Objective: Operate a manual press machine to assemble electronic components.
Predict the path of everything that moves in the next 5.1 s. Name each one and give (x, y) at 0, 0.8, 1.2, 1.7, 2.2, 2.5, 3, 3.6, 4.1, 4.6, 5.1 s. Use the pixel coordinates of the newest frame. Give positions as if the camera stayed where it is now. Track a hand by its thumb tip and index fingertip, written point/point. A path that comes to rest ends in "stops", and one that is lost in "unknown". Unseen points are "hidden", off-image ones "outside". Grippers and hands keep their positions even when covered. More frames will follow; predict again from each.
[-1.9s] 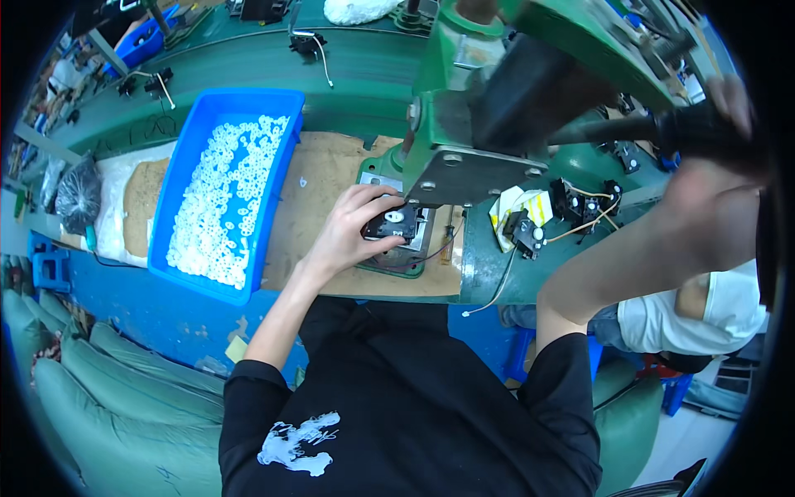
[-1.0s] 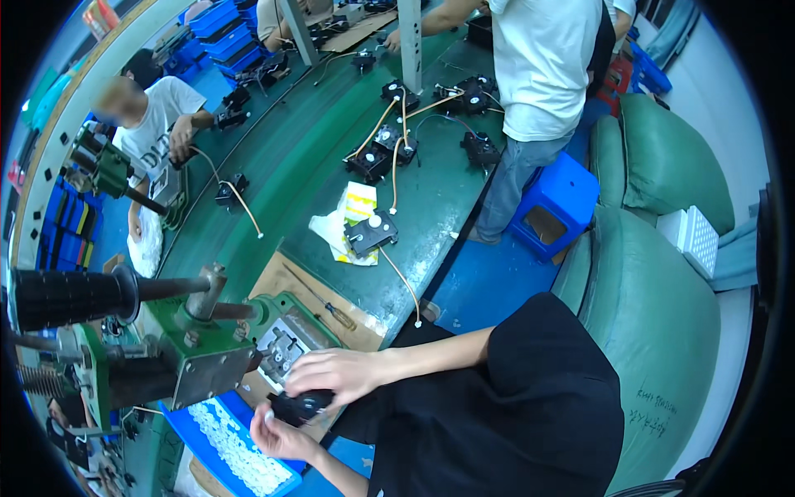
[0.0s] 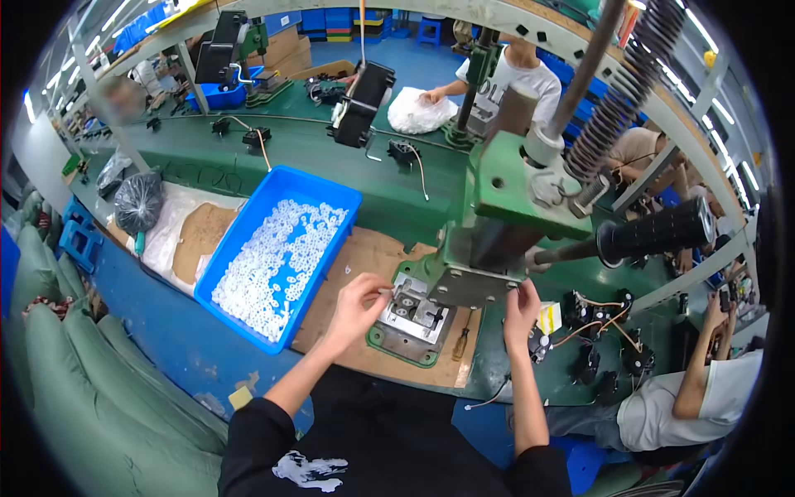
black module with orange cable: (401, 153) hidden hidden (475, 418) (442, 319) (428, 317) (446, 321) (431, 307) (427, 308) (441, 312) (443, 309)
small white plastic cam: (385, 291) hidden hidden hidden hidden hidden hidden hidden (394, 294) (439, 308) (439, 308)
left hand: (388, 294)/(391, 288) (421, 316)/(426, 303) (385, 327)/(394, 319) (422, 417)/(441, 376) (402, 323)/(407, 288) (398, 317)/(403, 283) (417, 319)/(435, 285) (383, 287)/(391, 267) (380, 296)/(380, 296) (424, 312)/(418, 295) (440, 314)/(442, 293)
right hand: (509, 287)/(510, 278) (432, 161)/(445, 154) (484, 246)/(492, 227) (445, 426)/(453, 384) (394, 417)/(401, 390) (365, 396)/(373, 371) (378, 383)/(384, 363) (379, 392)/(379, 382) (365, 405)/(363, 393) (374, 405)/(373, 395) (382, 410)/(380, 396)

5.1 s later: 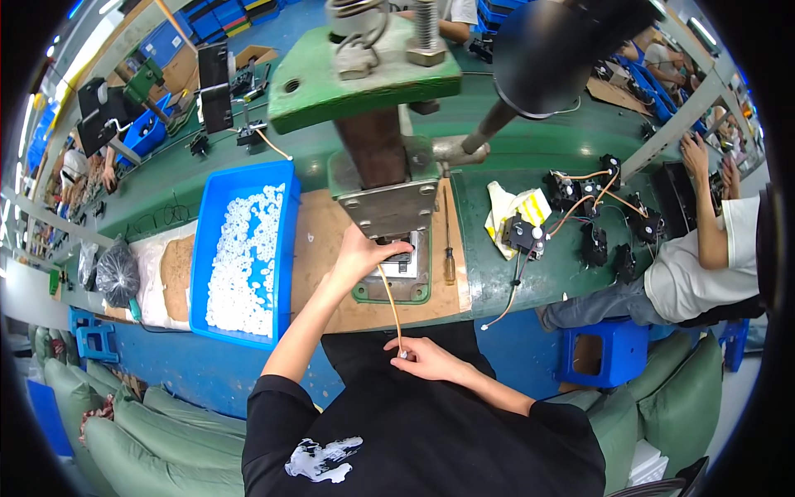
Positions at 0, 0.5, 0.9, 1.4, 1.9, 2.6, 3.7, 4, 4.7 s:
black module with orange cable: (394, 242) (396, 246) (395, 244) (404, 241) (395, 248) (357, 118) hidden hidden hidden
black module with orange cable: (250, 135) (250, 135) (250, 135) (250, 135) (250, 135) (250, 135) (327, 155) (332, 153) (328, 219)
press lever with black handle: (565, 47) (565, 47) (669, 136) (505, 364) (682, 102) (658, 88) (616, 63) (597, 47) (598, 84)
small white plastic cam: (398, 241) (398, 241) (398, 241) (397, 241) (397, 241) (353, 112) hidden hidden hidden
left hand: (406, 246)/(400, 224) (404, 252)/(401, 230) (401, 257)/(398, 232) (410, 259)/(405, 227) (398, 269)/(392, 226) (368, 127)/(358, 115) (352, 144)/(338, 143) (367, 153)/(350, 128) (341, 230)/(342, 194)
right hand: (394, 362)/(388, 349) (520, 208)/(523, 178) unknown

